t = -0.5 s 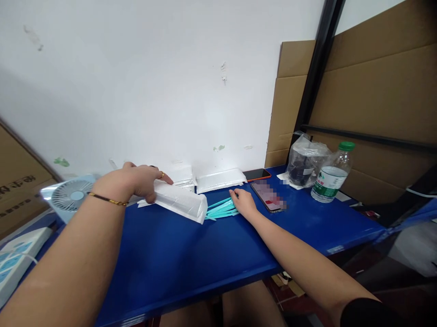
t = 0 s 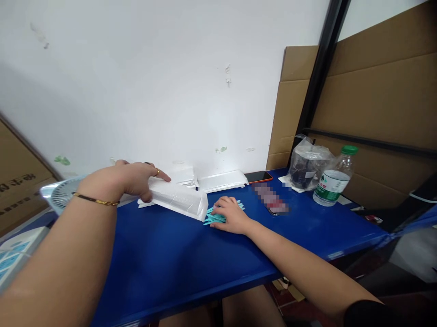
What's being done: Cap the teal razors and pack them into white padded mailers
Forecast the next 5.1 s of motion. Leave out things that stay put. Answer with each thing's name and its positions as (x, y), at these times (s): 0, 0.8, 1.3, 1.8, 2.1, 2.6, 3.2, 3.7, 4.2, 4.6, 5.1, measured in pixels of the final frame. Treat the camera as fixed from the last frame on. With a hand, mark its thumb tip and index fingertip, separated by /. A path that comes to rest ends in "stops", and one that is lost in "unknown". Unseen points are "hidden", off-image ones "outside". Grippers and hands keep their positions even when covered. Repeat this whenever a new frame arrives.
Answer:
white padded mailer: (163, 210) (140, 226) stops
bunch of teal razors: (223, 213) (219, 214) (212, 215) stops
teal razor: hidden (220, 216) (219, 220) (214, 205) (212, 204) (211, 203) (211, 203) hidden hidden hidden hidden
right hand: (213, 223)/(214, 215) (228, 219)/(224, 200) (222, 199)/(223, 202) (223, 202)/(223, 204) (226, 201)/(226, 201) (225, 208)/(228, 206) (227, 213)/(229, 210) (233, 201)/(235, 200) (230, 206)/(232, 205) (236, 214)/(237, 212) (231, 204)/(232, 204)

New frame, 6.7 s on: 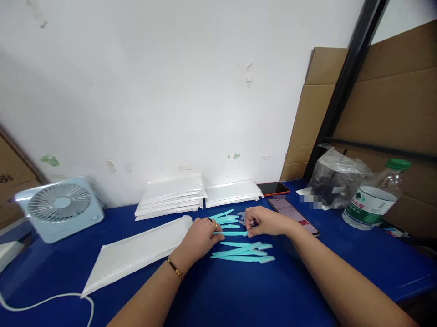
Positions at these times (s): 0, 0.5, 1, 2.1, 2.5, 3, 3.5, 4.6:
teal razor: (246, 259) (246, 259) (246, 259) (246, 259) (246, 259) (243, 254) (231, 227) (221, 213)
left hand: (224, 236)/(221, 238) (227, 240)/(224, 237) (215, 226)/(212, 228) (230, 253)/(227, 252) (213, 230)/(212, 234) (234, 252)/(232, 253) (225, 231)/(221, 233) (214, 214)/(217, 210)
right hand: (249, 238)/(250, 233) (257, 240)/(255, 235) (252, 219)/(253, 218) (256, 241)/(255, 236) (251, 230)/(252, 229) (254, 226)/(254, 229) (252, 219)/(247, 216) (241, 208)/(243, 211)

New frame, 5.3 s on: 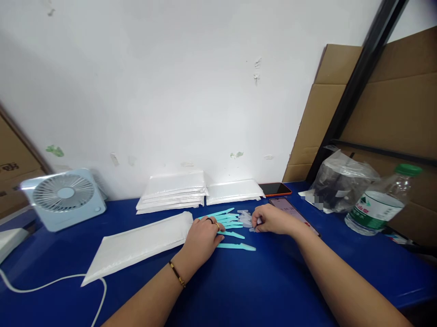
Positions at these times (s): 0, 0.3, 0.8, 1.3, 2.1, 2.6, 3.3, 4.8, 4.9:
left hand: (223, 235)/(225, 232) (222, 235)/(219, 238) (228, 238)/(225, 240) (220, 229)/(218, 230) (223, 230)/(223, 226) (215, 226)/(213, 228) (218, 231)/(217, 234) (220, 230)/(221, 230) (218, 226)/(219, 222)
right hand: (258, 230)/(255, 228) (253, 237)/(253, 236) (248, 232)/(245, 234) (251, 226)/(248, 226) (247, 225)/(248, 224) (255, 222)/(253, 223) (247, 232)/(247, 233) (245, 222)/(244, 224) (250, 213)/(249, 214)

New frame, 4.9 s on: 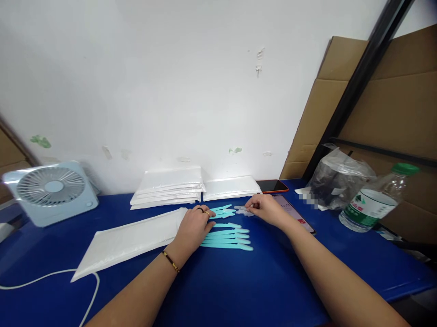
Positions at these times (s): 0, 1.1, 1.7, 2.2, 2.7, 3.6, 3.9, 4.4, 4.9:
left hand: (214, 222)/(216, 218) (215, 219)/(211, 228) (218, 225)/(220, 222) (213, 224)/(216, 222) (214, 224)/(217, 222) (225, 229)/(227, 220) (228, 234)/(230, 221) (229, 235)/(230, 219) (234, 242)/(233, 219)
right hand: (248, 210)/(246, 211) (243, 219)/(243, 222) (254, 225)/(250, 224) (245, 217)/(244, 219) (240, 222)/(238, 225) (241, 219)/(240, 219) (239, 220)/(238, 221) (248, 214)/(248, 214) (242, 219)/(245, 218)

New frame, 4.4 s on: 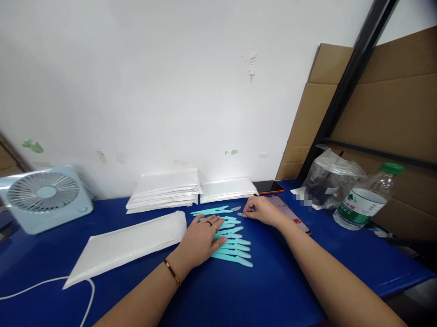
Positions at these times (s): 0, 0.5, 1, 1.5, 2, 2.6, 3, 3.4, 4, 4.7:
teal razor: (210, 210) (210, 210) (210, 210) (210, 210) (210, 210) (213, 211) (215, 211) (215, 211) (218, 212) hidden
clear razor cap: hidden hidden hidden hidden hidden (250, 209) (251, 210) (248, 210) (237, 208) hidden
left hand: (226, 237)/(227, 221) (230, 243)/(229, 221) (229, 240)/(224, 212) (232, 243)/(226, 213) (233, 246)/(227, 214) unknown
right hand: (245, 215)/(244, 215) (239, 220)/(242, 220) (241, 208)/(235, 207) (246, 216)/(241, 217) (237, 214)/(233, 216) (254, 208)/(251, 209) (258, 209)/(251, 209) (253, 208)/(251, 207) (242, 207)/(241, 209) (235, 219)/(233, 206)

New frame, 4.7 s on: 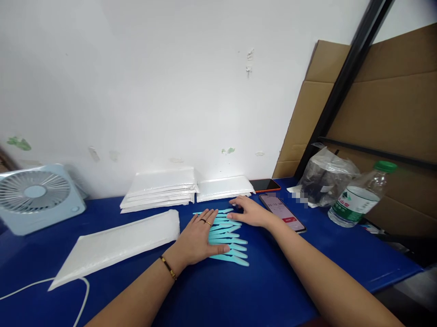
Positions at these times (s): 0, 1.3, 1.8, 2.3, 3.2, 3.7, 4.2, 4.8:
bunch of teal razors: (223, 236) (214, 235) (208, 235) (218, 251) (214, 232) (213, 232) (208, 236) (207, 259)
left hand: (226, 250)/(219, 211) (221, 232)/(219, 229) (213, 230)/(213, 230) (220, 228)/(223, 231) (232, 223)/(228, 218) (232, 224)/(222, 236) (227, 219)/(222, 231) (211, 214)/(208, 240)
right hand: (231, 218)/(229, 205) (224, 266)/(220, 254) (225, 245)/(223, 245) (211, 269)/(208, 270) (206, 243)/(206, 238) (212, 271)/(202, 224) (220, 253)/(209, 200) (224, 285)/(212, 283)

